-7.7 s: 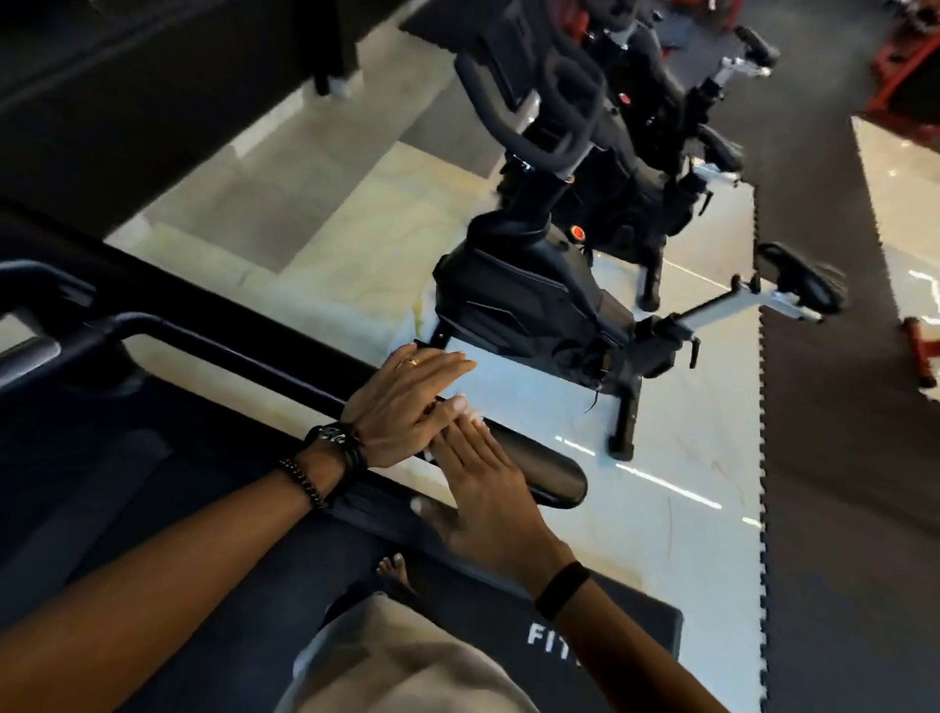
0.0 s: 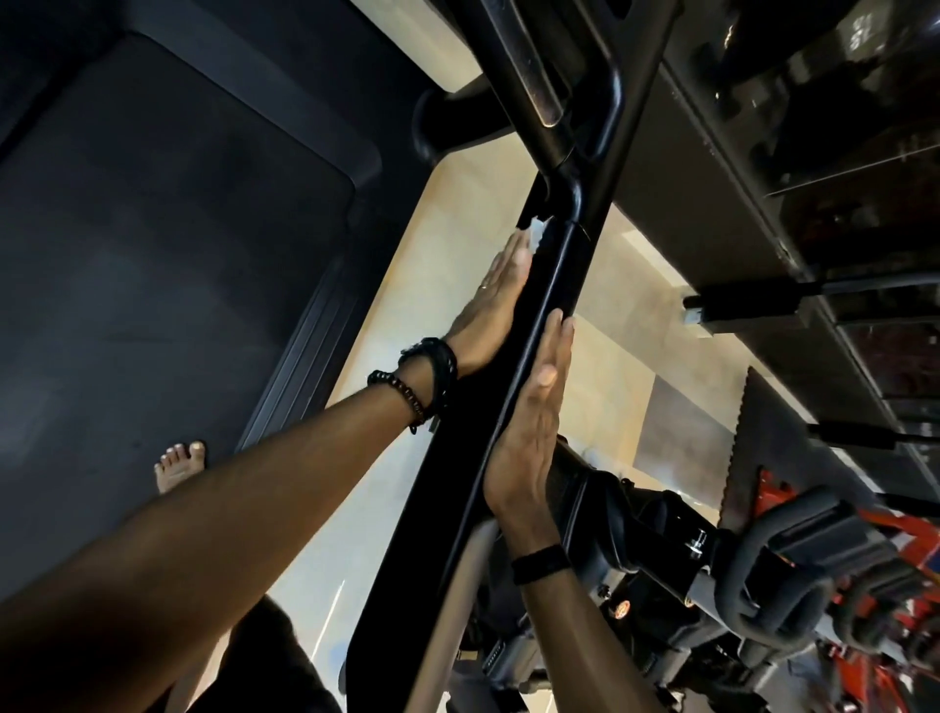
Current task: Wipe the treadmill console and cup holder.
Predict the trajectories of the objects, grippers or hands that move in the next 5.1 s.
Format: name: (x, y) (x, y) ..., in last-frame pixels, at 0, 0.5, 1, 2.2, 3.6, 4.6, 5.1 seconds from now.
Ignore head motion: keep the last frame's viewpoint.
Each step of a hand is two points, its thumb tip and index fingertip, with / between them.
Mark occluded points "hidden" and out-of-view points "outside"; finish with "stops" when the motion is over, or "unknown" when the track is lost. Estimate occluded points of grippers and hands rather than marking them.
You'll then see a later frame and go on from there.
white cleaning wipe: hidden hidden (577, 224) (480, 147) outside outside outside

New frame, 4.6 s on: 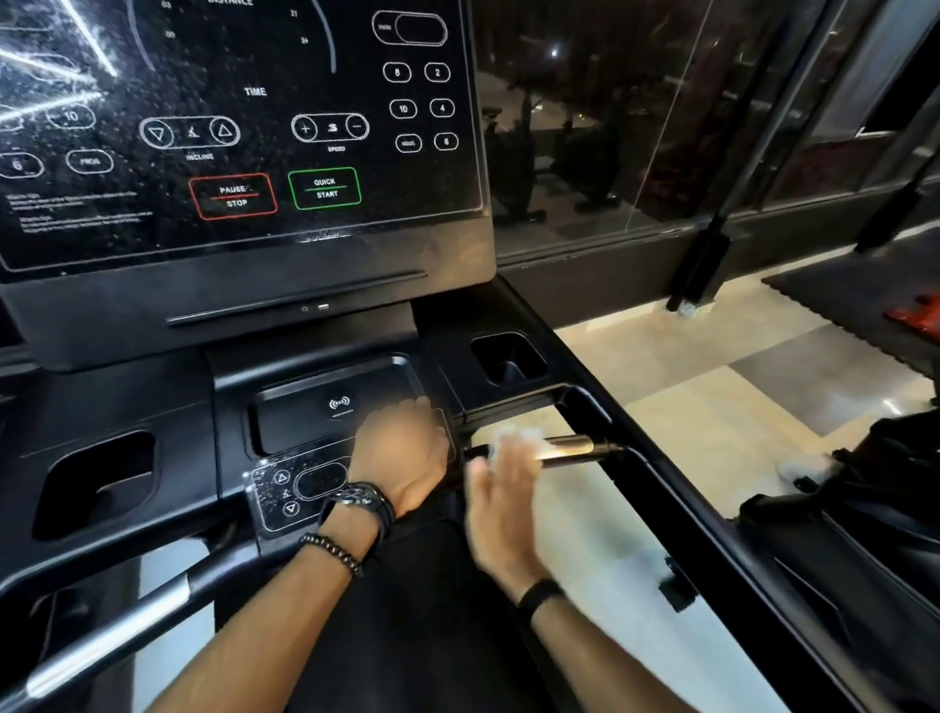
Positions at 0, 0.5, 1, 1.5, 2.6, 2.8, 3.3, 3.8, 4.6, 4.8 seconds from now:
white cleaning wipe: (515, 442) (519, 445) (522, 448) (377, 412) (314, 476) (408, 452) (303, 506) (300, 511) (82, 638) (241, 538)
left hand: (438, 426)/(418, 401) (434, 418)/(424, 392) (304, 442)/(311, 445) (284, 477)/(307, 432) (279, 479)/(308, 430) (278, 484)/(307, 427) (259, 503)/(277, 436) (97, 609)/(88, 541) outside outside
right hand: (477, 458)/(510, 429) (485, 424)/(492, 458) (504, 461)/(515, 437) (304, 496)/(354, 422) (236, 589)/(274, 499) (367, 521)/(401, 450) (275, 596)/(293, 508) (272, 607)/(289, 522) outside/(64, 667) (183, 633)/(225, 553)

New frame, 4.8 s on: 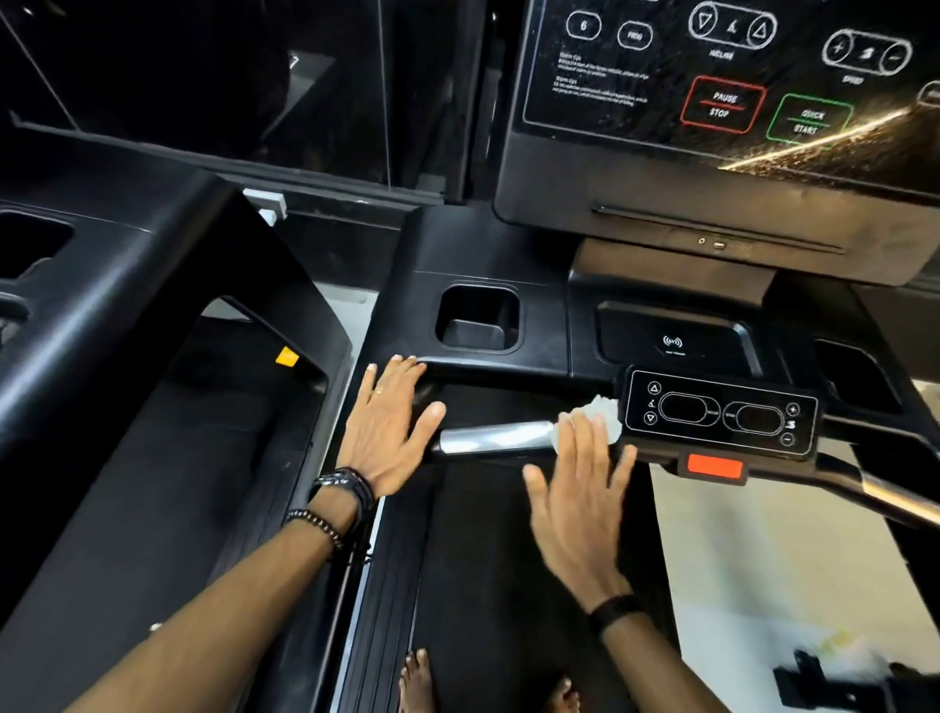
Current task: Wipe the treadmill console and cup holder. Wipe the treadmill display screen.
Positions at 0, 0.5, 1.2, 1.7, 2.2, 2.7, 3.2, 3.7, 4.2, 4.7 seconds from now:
white cleaning wipe: (596, 419) (520, 420) (555, 414) (474, 418) (537, 417) (510, 418) (545, 414) (516, 419) (614, 341) (788, 159)
left hand: (435, 401)/(421, 366) (429, 399)/(421, 367) (436, 402)/(426, 373) (440, 406)/(424, 379) (443, 408)/(426, 379) (439, 403)/(425, 376) (441, 407)/(426, 380) (448, 414)/(428, 380) (497, 367)/(477, 326) (639, 202)/(594, 140)
right hand: (534, 466)/(571, 423) (469, 479)/(497, 422) (510, 496)/(523, 416) (451, 505)/(454, 427) (453, 490)/(499, 414) (479, 431)/(505, 419) (541, 461)/(515, 409) (512, 442)/(487, 418) (623, 347)/(621, 333) (791, 173)/(811, 160)

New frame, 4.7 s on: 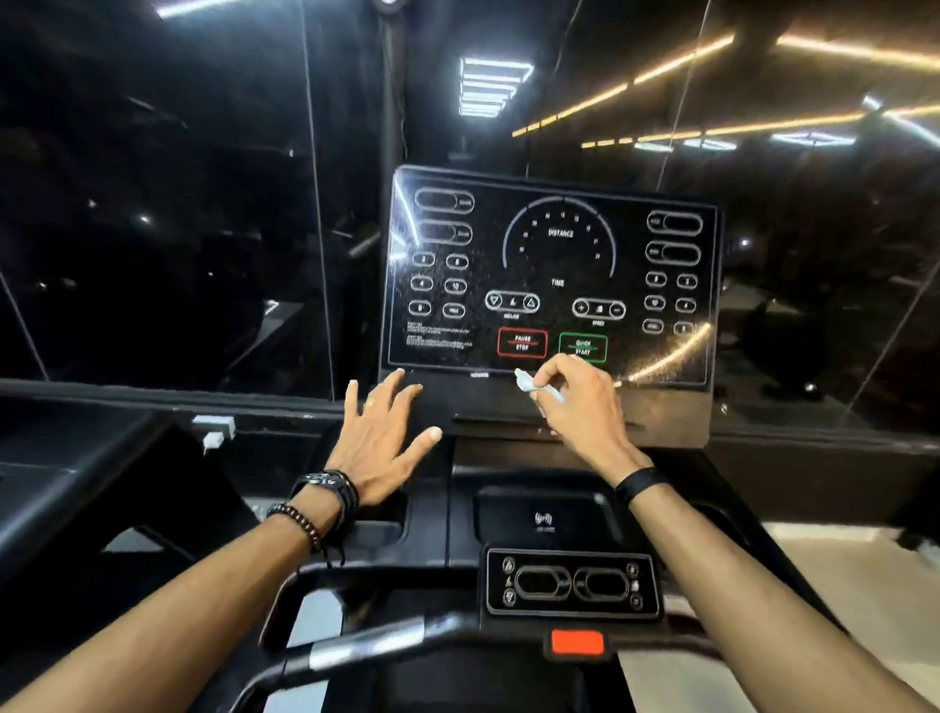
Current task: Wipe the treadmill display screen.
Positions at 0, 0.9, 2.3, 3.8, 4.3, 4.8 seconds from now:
white cleaning wipe: (530, 384) (626, 192) (452, 164) (394, 248) (388, 285) (440, 233)
left hand: (437, 420)/(418, 380) (524, 214)/(499, 158) (406, 198)/(400, 148) (408, 196)/(407, 159) (430, 182)/(426, 160) (435, 176)/(438, 169)
right hand: (538, 391)/(541, 384) (661, 204)/(630, 197) (476, 174)/(451, 167) (417, 234)/(413, 232) (403, 277)/(401, 274) (443, 251)/(434, 249)

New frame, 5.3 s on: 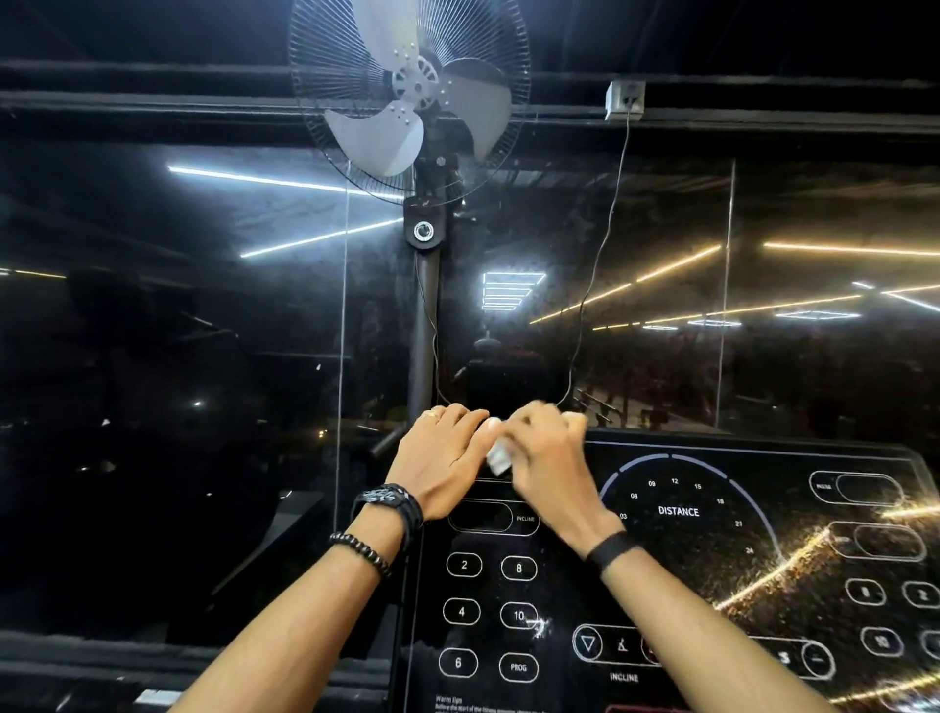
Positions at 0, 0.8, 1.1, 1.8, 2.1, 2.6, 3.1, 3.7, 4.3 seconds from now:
white cleaning wipe: (499, 454) (511, 518) (523, 532) (512, 609) (549, 561) (557, 604) (569, 445) (558, 498) (603, 526)
left hand: (494, 422)/(491, 424) (515, 428)/(501, 423) (524, 430)/(498, 427) (538, 438)/(509, 424) (552, 435)/(506, 446) (561, 443)/(519, 430) (552, 421)/(513, 448) (566, 432)/(530, 426) (591, 443)/(551, 428)
right hand: (514, 448)/(499, 455) (534, 514)/(513, 509) (558, 515)/(532, 512) (547, 602)/(518, 602) (579, 570)/(555, 570) (599, 589)/(564, 596) (581, 452)/(562, 443) (609, 483)/(579, 478) (637, 559)/(604, 548)

